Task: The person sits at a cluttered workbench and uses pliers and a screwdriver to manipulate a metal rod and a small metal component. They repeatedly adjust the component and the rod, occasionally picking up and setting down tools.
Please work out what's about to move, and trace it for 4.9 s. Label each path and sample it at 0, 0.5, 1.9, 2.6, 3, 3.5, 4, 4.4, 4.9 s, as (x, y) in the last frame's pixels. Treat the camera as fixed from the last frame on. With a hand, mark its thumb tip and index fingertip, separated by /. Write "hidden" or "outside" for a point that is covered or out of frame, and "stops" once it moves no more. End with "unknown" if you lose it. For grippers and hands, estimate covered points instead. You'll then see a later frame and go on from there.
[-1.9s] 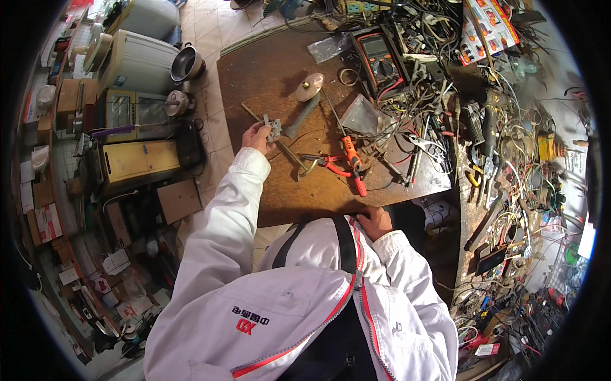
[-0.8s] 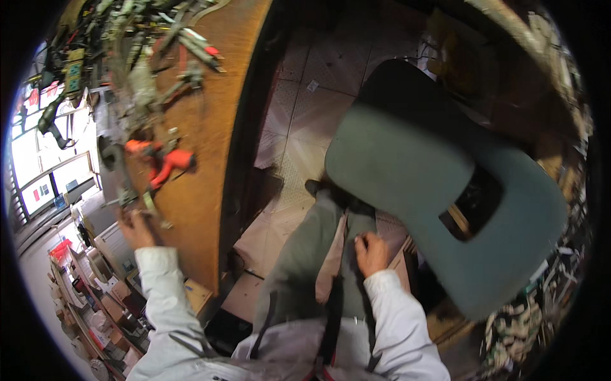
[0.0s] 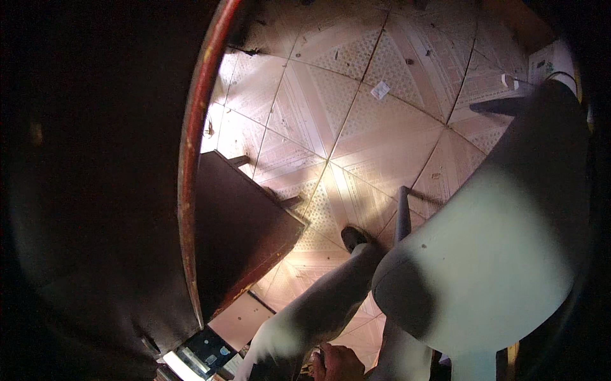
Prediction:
tiny dark ring-shaped part: (298, 55) (298, 55) (298, 55) (298, 55) (298, 55) hidden hidden hidden outside
left hand: (106, 299)/(110, 286) (128, 302)/(131, 291) (174, 329)/(173, 323) (310, 96)/(306, 88) (294, 71)/(290, 58) (299, 84)/(298, 80) (356, 188)/(352, 192) (356, 380)/(354, 378) unknown
right hand: (315, 354)/(324, 350) (316, 353)/(321, 352) (375, 306)/(386, 291) (478, 115)/(485, 104) (468, 154)/(478, 136) (452, 175)/(466, 147) (451, 123)/(461, 122) outside unknown

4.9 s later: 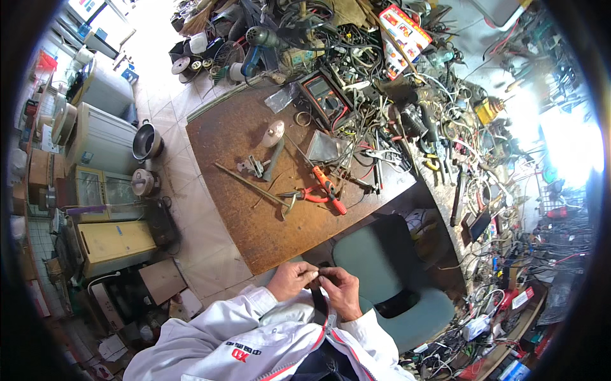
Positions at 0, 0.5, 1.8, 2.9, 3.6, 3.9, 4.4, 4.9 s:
clear plastic bag of black rings: (325, 148) (325, 148) (290, 220) (295, 217) (300, 213) (297, 217) (298, 217) (306, 213)
left hand: (313, 274)/(317, 274) (311, 170)/(304, 162) (296, 221)/(290, 215) (304, 216)/(303, 219) (287, 223)/(279, 221) (286, 222)/(278, 220) (287, 225)/(279, 223) (287, 218)/(283, 217)
right hand: (321, 278)/(321, 274) (334, 233)/(333, 230) (328, 213)/(322, 212) (311, 219)/(310, 221) (314, 207)/(316, 205) (310, 211)/(311, 206) (303, 225)/(305, 203) (316, 214)/(309, 206)

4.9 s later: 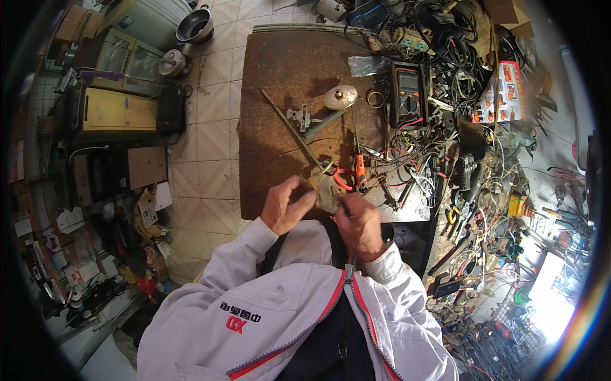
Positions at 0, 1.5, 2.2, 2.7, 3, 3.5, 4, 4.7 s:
grey metal valve assembly: (301, 117) (301, 117) (301, 117) (301, 117) (301, 117) (299, 112) (327, 134) (333, 168)
clear plastic bag of black rings: (329, 194) (383, 130) stops
left hand: (312, 194)/(307, 189) (314, 182)/(312, 175) (315, 186)/(315, 178) (315, 180)/(314, 178) (306, 179)/(303, 174) (295, 113)/(293, 109) (306, 137)/(305, 126) (322, 162)/(325, 147)
right hand: (341, 208)/(340, 196) (320, 179)/(316, 182) (321, 184)/(317, 187) (326, 180)/(322, 183) (339, 178)/(336, 181) (339, 191)/(338, 193) (355, 169)/(345, 155) (325, 184)/(333, 163)

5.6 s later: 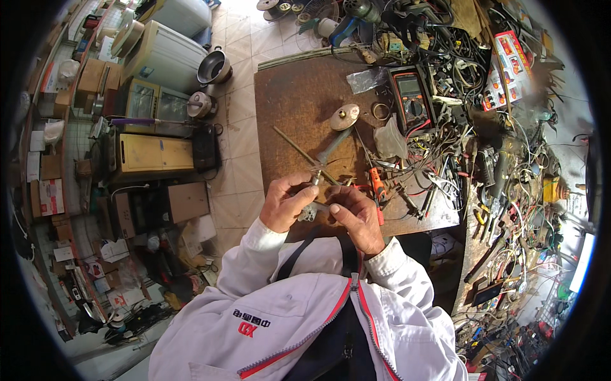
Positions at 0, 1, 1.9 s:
grey metal valve assembly: (311, 198) (330, 192) (329, 200)
left hand: (316, 191)/(319, 182) (313, 195)/(322, 186) (326, 213)/(328, 201)

